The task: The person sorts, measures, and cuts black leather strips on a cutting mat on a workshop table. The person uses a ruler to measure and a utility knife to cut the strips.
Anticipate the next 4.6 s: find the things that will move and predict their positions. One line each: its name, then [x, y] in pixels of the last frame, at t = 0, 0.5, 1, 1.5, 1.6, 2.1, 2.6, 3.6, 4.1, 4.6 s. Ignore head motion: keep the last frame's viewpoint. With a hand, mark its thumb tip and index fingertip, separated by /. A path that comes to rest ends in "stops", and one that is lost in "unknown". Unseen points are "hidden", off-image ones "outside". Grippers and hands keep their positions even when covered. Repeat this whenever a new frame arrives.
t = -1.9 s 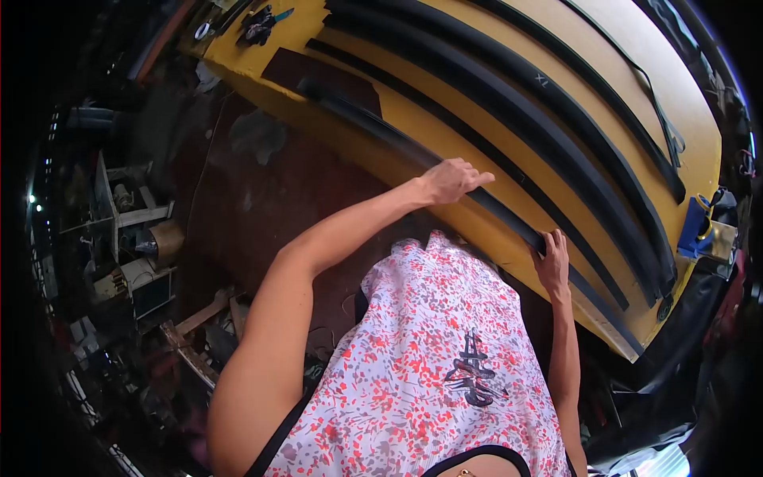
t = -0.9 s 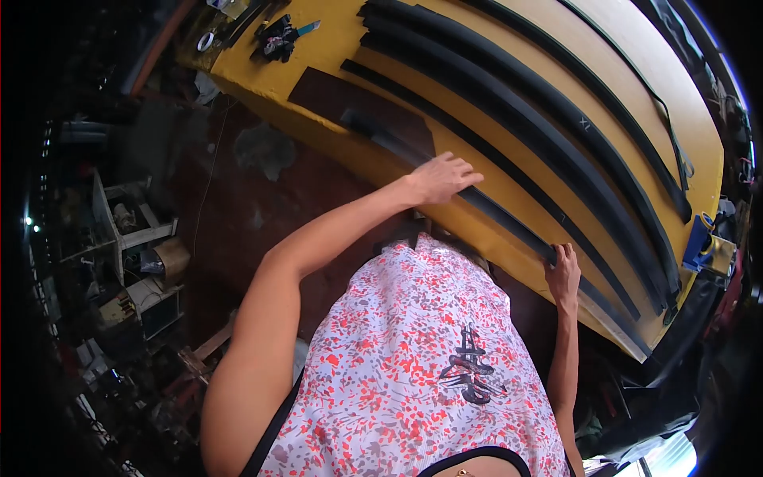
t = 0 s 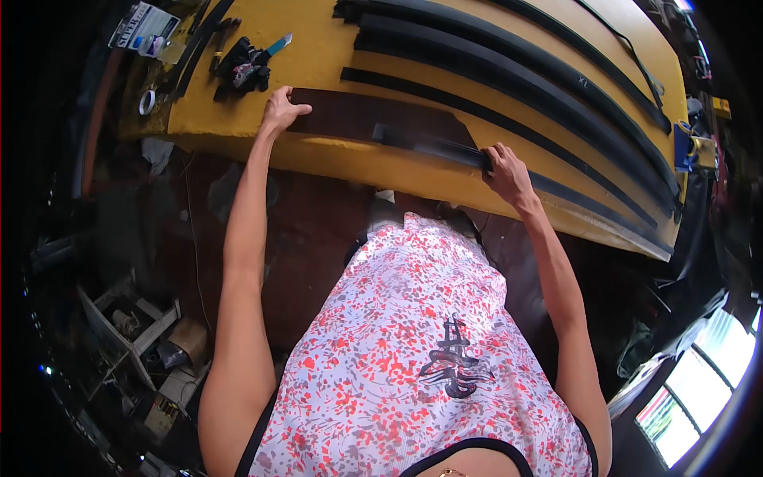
stack of long black leather strips: [542, 184] [544, 183] [550, 185] [558, 189] [561, 188] [578, 196] [574, 198] [603, 211] [615, 216] [610, 214]
left hand: [307, 109]/[294, 88] [303, 104]/[303, 92] [382, 131]/[386, 101] [435, 149]/[451, 136] [433, 150]/[452, 135] [440, 158]/[470, 135] [483, 172]/[505, 151] [507, 184]/[523, 155] [622, 240]/[636, 225] [614, 232]/[630, 222]
right hand: [486, 172]/[485, 151] [486, 171]/[486, 151] [487, 174]/[489, 148] [497, 174]/[502, 159] [496, 174]/[502, 161] [543, 187]/[542, 180] [536, 188]/[538, 178] [618, 218]/[624, 205] [660, 224]/[665, 228] [659, 224]/[663, 226]

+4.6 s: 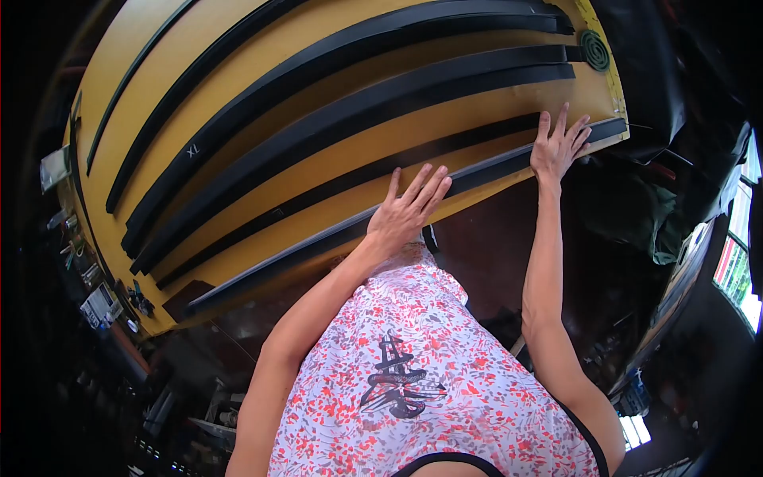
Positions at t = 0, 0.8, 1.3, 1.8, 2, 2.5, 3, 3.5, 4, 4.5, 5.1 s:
stack of long black leather strips: [360, 228] [332, 246] [332, 246] [332, 246] [332, 246] hidden hidden hidden hidden hidden hidden
black strip marked L: [284, 210] [302, 202] [309, 197] [370, 195] [406, 185] [387, 198] [379, 199] [398, 194] [403, 195] [390, 205] [368, 221]
left hand: [428, 211]/[446, 180] [335, 205]/[336, 183] [307, 234]/[308, 225] [212, 278]/[208, 275] [208, 298]/[207, 297] [206, 319]/[206, 317] [210, 319]/[209, 317] [215, 318]/[213, 315] [207, 314]/[206, 309] [197, 315]/[196, 308] [230, 298]/[216, 282]
right hand: [544, 115]/[568, 104] [354, 208]/[350, 203] [370, 182]/[366, 182] [622, 151]/[611, 141] [617, 137]/[617, 133] [585, 136]/[586, 140] [585, 124]/[602, 140] [596, 124]/[608, 135] [599, 121]/[612, 128] [605, 119]/[618, 123] [606, 119]/[623, 121]

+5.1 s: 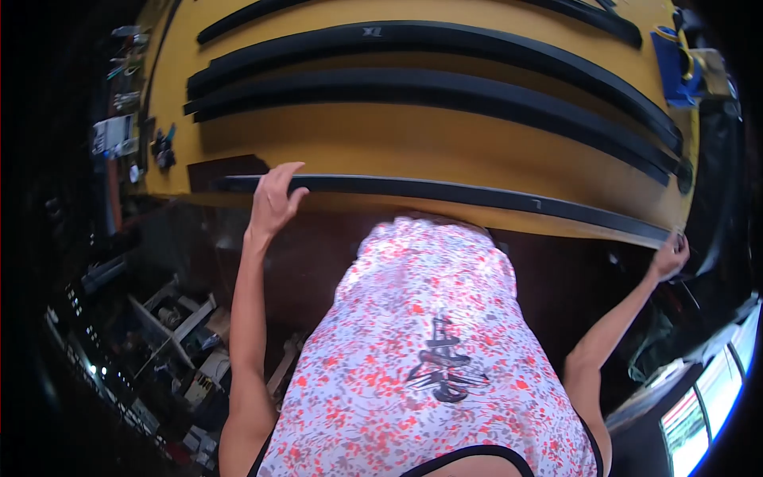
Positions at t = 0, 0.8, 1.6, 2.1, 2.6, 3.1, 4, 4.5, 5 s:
black strip marked L: [495, 198] [497, 198] [401, 191] [341, 194] [337, 202] [322, 210] [332, 197] [329, 196] [338, 188]
left hand: [301, 190]/[299, 165] [419, 200]/[430, 176] [264, 197]/[261, 164] [254, 182]/[253, 169] [257, 175]/[258, 166] [260, 182]/[255, 164] [258, 186]/[254, 180] [250, 192]/[245, 185] [249, 193]/[245, 189]
right hand: [673, 228]/[681, 236] [538, 215]/[540, 192] [424, 204]/[412, 169] [270, 191]/[262, 172] [282, 181]/[272, 165] [267, 187]/[258, 172] [269, 187]/[264, 179] [267, 197]/[255, 186] [280, 197]/[269, 188]

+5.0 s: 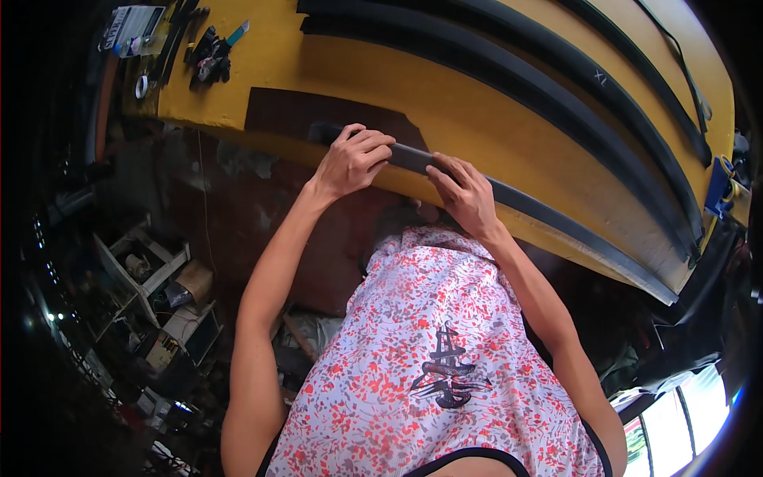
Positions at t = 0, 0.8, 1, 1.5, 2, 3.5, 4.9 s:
black strip marked L: [548, 215] [553, 226] [552, 228] [561, 235] [555, 225] [539, 211] [541, 214]
teal utility knife: [229, 42] [229, 42] [229, 42] [229, 42] [229, 42] [229, 42] [266, 122]
left hand: [383, 161]/[384, 155] [417, 169]/[426, 162] [418, 171]/[426, 162] [415, 169]/[423, 163] [416, 170]/[423, 163] [251, 82]/[249, 75] [270, 149]/[264, 133]
right hand: [438, 184]/[431, 169] [444, 188]/[435, 165] [481, 200]/[476, 174] [528, 220]/[524, 200] [512, 219]/[517, 196] [411, 172]/[414, 155] [397, 167]/[400, 155]

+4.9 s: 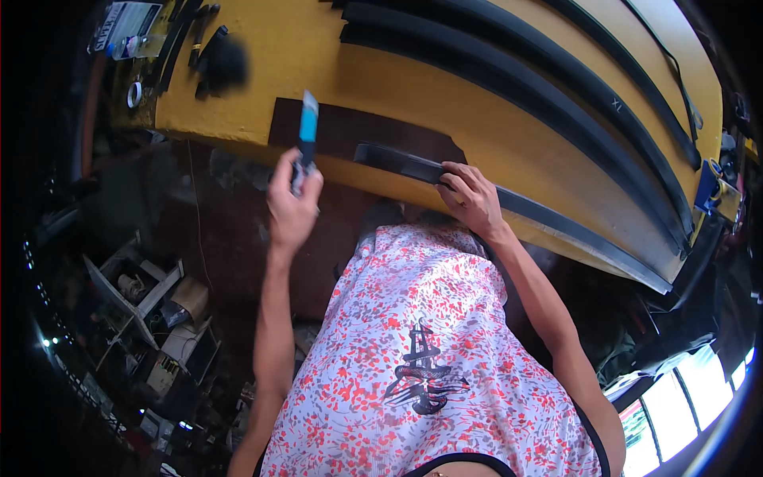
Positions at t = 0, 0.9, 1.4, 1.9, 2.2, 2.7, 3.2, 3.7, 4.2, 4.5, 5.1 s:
black strip marked L: [566, 229] [562, 222] [561, 223] [562, 223] [563, 225] [563, 222] [579, 227] [599, 243] [602, 241] [604, 244] [607, 247]
teal utility knife: [306, 141] [426, 192] [427, 192] [428, 193] [428, 193] [428, 193] [413, 183] [461, 174] [506, 191] stops
left hand: [314, 171]/[304, 152] [419, 232]/[424, 197] [418, 234]/[424, 197] [423, 239]/[423, 199] [420, 236]/[424, 198] [418, 235]/[424, 199] [413, 211]/[409, 177] [455, 196]/[454, 180] [505, 208]/[500, 201] stops
right hand: [442, 189]/[446, 178] [443, 191]/[441, 174] [444, 195]/[440, 174] [445, 192]/[442, 175] [446, 192]/[443, 175] [443, 190]/[442, 174] [467, 181]/[478, 161] [632, 285]/[636, 291] [659, 270]/[659, 279] [660, 271]/[660, 280] [670, 286]/[667, 293]

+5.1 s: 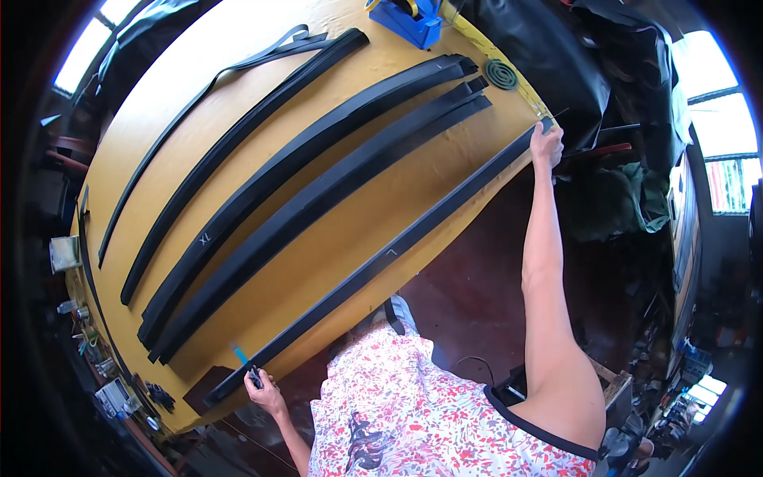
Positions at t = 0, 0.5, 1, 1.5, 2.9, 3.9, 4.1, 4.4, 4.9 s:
black strip marked L: [391, 253] [394, 254] [340, 296] [297, 330] [283, 342] [292, 338] [296, 335] stops
teal utility knife: [248, 366] [247, 374] [234, 403] [226, 420] [228, 405] stops
left hand: [260, 371]/[255, 368] [259, 377]/[254, 375] [244, 408]/[241, 407] [235, 427]/[226, 423] [241, 420]/[230, 408] stops
right hand: [539, 123]/[553, 129] [537, 121]/[549, 123] [442, 137]/[444, 129] [234, 395]/[225, 390] stops

